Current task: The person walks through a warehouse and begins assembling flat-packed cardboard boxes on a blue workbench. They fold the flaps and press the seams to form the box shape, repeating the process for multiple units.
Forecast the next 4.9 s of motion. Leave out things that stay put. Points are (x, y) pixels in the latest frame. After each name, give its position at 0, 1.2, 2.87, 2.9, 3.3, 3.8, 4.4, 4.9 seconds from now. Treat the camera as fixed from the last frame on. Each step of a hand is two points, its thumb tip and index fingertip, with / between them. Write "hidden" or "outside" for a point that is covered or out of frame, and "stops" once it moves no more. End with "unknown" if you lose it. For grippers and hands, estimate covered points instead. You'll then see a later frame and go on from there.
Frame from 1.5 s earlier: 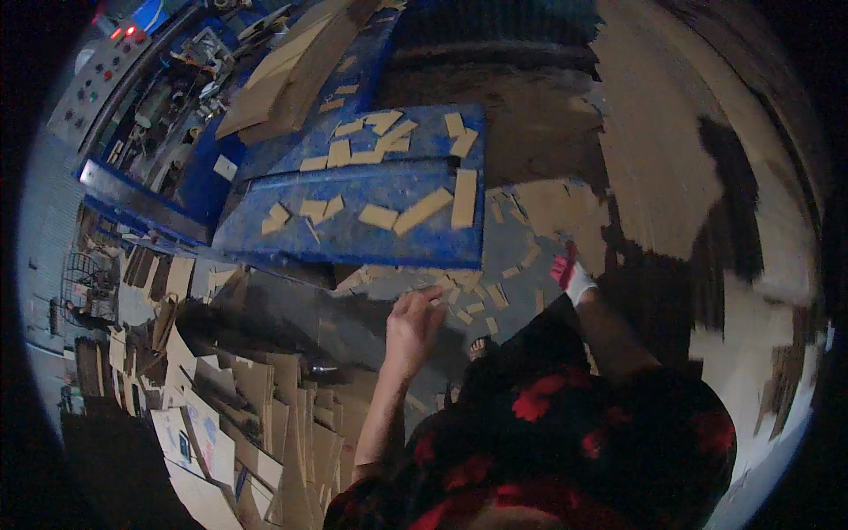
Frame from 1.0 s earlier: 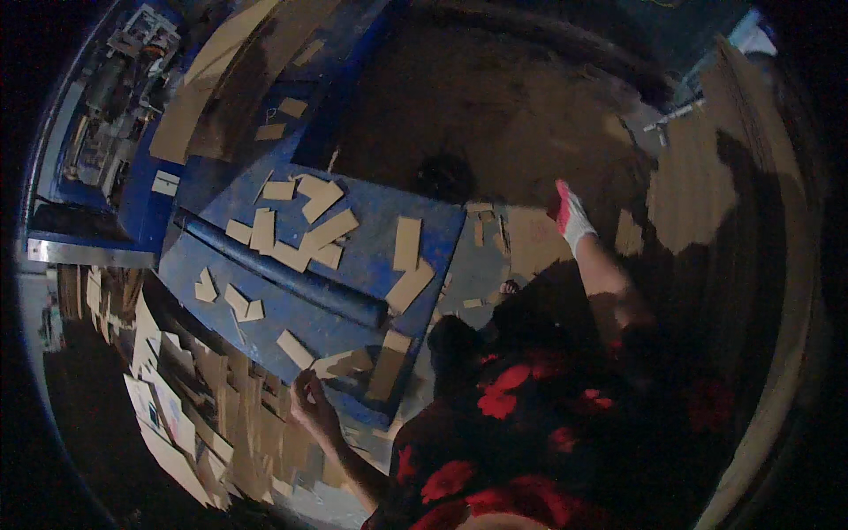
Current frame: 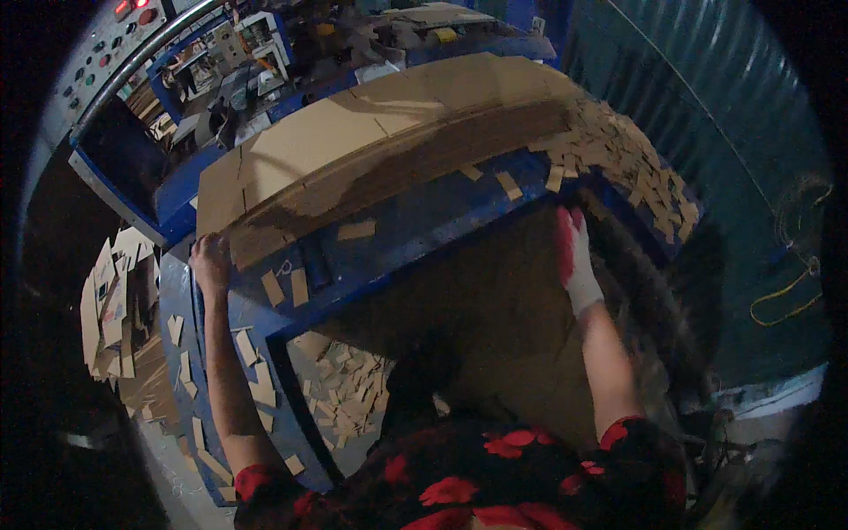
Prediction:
stack of flat cardboard box blanks: (391, 135) (405, 121) (432, 115) (427, 118) (363, 151) (345, 152) (350, 162) (338, 177)
left hand: (221, 238)/(213, 233) (222, 260)/(213, 247) (246, 259)/(237, 260) (247, 260)/(236, 261) (255, 229)/(240, 242) (202, 267)/(217, 274) (206, 276)/(222, 286) (174, 330)/(196, 334)
right hand: (565, 215)/(573, 207) (550, 102)/(572, 123) (593, 103)/(592, 106) (592, 103)/(590, 105) (585, 89)/(576, 96) (561, 84)/(555, 93) (563, 87)/(558, 97) (558, 113)/(550, 119)

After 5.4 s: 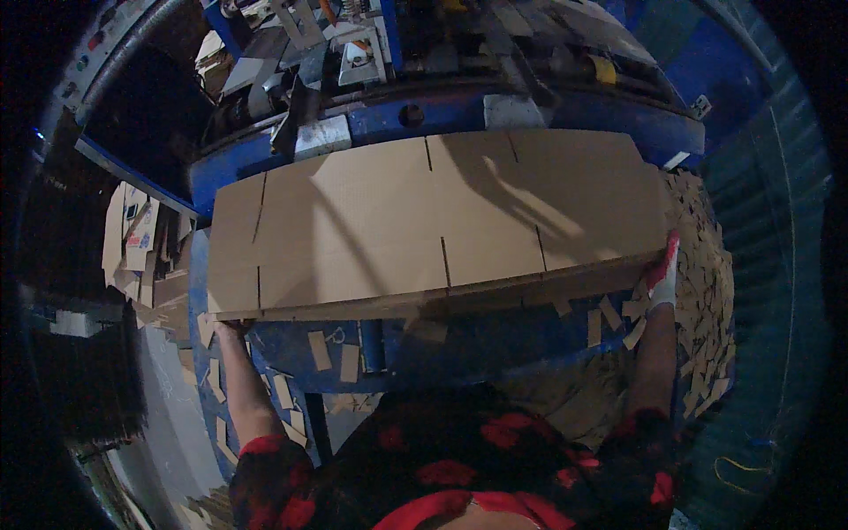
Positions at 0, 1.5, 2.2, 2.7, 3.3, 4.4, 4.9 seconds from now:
slotted cardboard box blank: hidden (402, 199) (402, 199) (456, 215) (401, 234) (414, 61) hidden
slotted cardboard box blank: hidden hidden hidden hidden hidden (410, 215) (431, 247)
left hand: (202, 313)/(225, 302) (113, 58)/(90, 62) (155, 81)/(144, 68) (236, 289)/(208, 283) (238, 308)/(228, 293) (327, 107)/(322, 91) (239, 297)/(223, 292)
right hand: (678, 238)/(662, 231) (617, 230)/(597, 220) (634, 258)/(643, 270) (631, 263)/(654, 253) (583, 301)/(593, 266) (476, 85)/(469, 62) (551, 265)/(570, 227)

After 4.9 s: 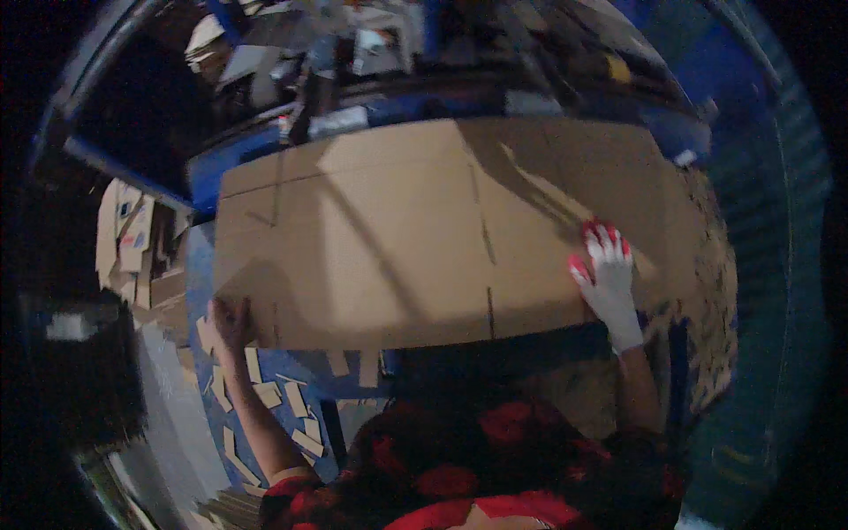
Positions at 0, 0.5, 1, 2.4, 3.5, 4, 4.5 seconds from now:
slotted cardboard box blank: (450, 245) (493, 262) (452, 183) hidden hidden hidden hidden
slotted cardboard box blank: hidden hidden (452, 270) (506, 200) (498, 206) (491, 213) (470, 225)
left hand: (246, 301)/(228, 294) (215, 332)/(193, 299) (335, 250)/(326, 208) (226, 279)/(215, 280) (214, 299)/(192, 283) (251, 275)/(238, 261) (332, 297)/(325, 254)
right hand: (574, 268)/(594, 231) (671, 296)/(674, 286) (560, 245)/(530, 222) (682, 221)/(683, 231) (681, 222)/(682, 225) (693, 219)/(712, 187) (574, 292)/(555, 271)

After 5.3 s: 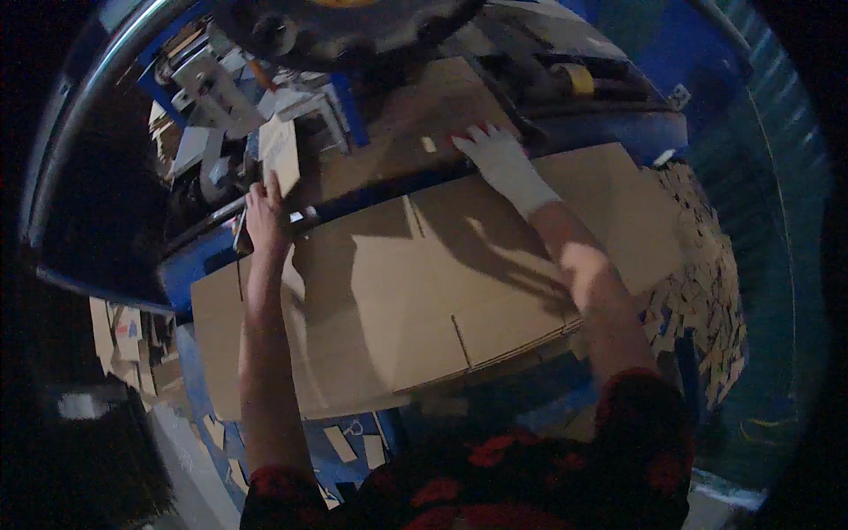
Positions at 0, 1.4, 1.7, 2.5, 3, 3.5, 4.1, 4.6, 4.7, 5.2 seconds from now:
slotted cardboard box blank: (437, 282) (435, 303) (409, 229) (391, 117) hidden hidden hidden hidden hidden hidden
slotted cardboard box blank: hidden hidden (434, 285) (434, 285) (422, 268) (428, 276) (427, 240) (428, 262) (416, 232) (393, 134)
left hand: (274, 203)/(270, 171) (317, 398)/(290, 372) (303, 316)/(285, 279) (278, 228)/(275, 201) (233, 354)/(206, 351) (215, 397)/(215, 403) (229, 384)/(219, 365) (324, 392)/(305, 359) (319, 356)/(299, 322) (288, 193)/(288, 164)
right hand: (480, 155)/(458, 139) (548, 354)/(529, 340) (513, 276)/(487, 259) (504, 156)/(503, 139) (636, 155)/(654, 147) (665, 245)/(671, 243) (643, 245)/(644, 228) (532, 336)/(502, 315) (524, 305)/(495, 285) (468, 153)/(450, 132)

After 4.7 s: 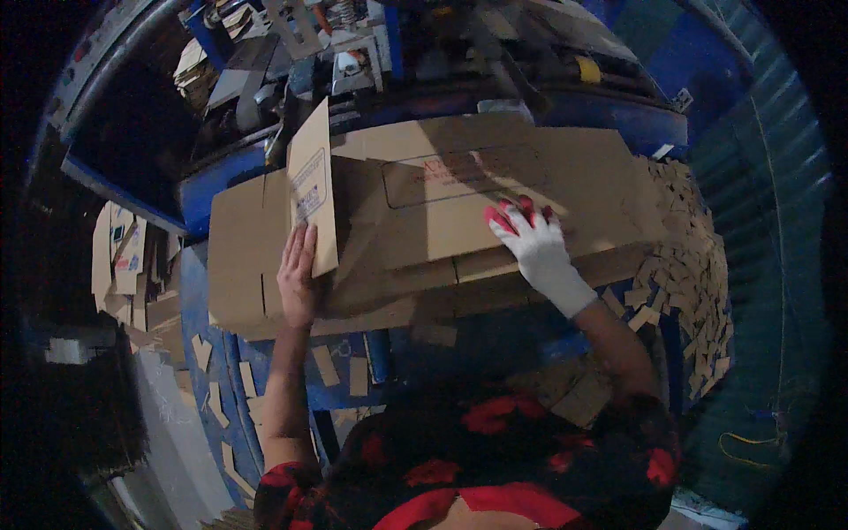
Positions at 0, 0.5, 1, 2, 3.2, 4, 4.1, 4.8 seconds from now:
slotted cardboard box blank: (424, 192) (414, 103) hidden hidden hidden hidden hidden hidden
slotted cardboard box blank: (437, 269) (437, 269) (437, 269) (439, 218) (393, 71) hidden hidden hidden
slotted cardboard box blank: hidden hidden hidden hidden (399, 230) (415, 241) (423, 236) (434, 248)
left hand: (323, 268)/(313, 224) (318, 129)/(321, 104) (230, 288)/(209, 284) (207, 305)/(187, 295) (327, 124)/(321, 105) (239, 318)/(221, 315) (238, 317)/(217, 314) (302, 312)/(292, 279)
right hand: (517, 243)/(492, 219) (480, 114)/(467, 96) (636, 219)/(644, 201) (610, 227)/(617, 212) (494, 96)/(492, 78) (641, 289)/(645, 281) (636, 288)/(642, 278) (525, 299)/(502, 282)

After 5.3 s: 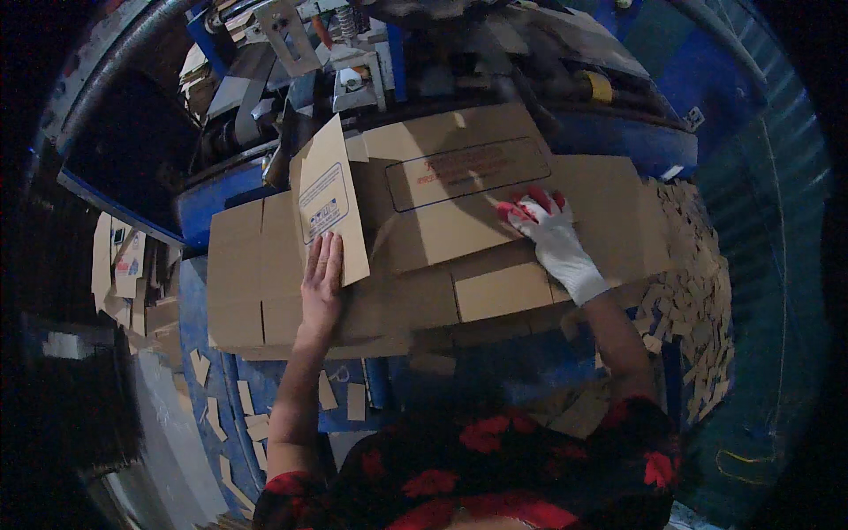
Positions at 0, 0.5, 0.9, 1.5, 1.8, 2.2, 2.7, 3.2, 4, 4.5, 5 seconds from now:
slotted cardboard box blank: (431, 189) (413, 102) hidden hidden hidden hidden hidden hidden hidden hidden hidden
slotted cardboard box blank: (437, 282) (437, 282) (388, 255) (452, 296) (405, 305) (430, 255) (414, 202) (404, 126) hidden hidden hidden
slotted cardboard box blank: hidden hidden hidden hidden hidden hidden (411, 296) (411, 296) (410, 307) (493, 324) (410, 302)
left hand: (332, 266)/(336, 236) (326, 145)/(321, 120) (232, 328)/(213, 326) (210, 347)/(190, 337) (256, 352)/(243, 331) (318, 320)/(306, 285) (327, 276)/(309, 236) (321, 166)/(320, 134) (242, 346)/(224, 356) (209, 368)/(196, 348) (317, 354)/(323, 326)
right hand: (538, 233)/(508, 214) (502, 125)/(485, 108) (593, 241)/(603, 215) (646, 319)/(653, 306) (560, 347)/(567, 321) (528, 303)/(504, 284) (544, 247)/(515, 231) (513, 155)/(483, 137) (600, 304)/(625, 276) (656, 321)/(679, 308) (527, 346)/(500, 333)

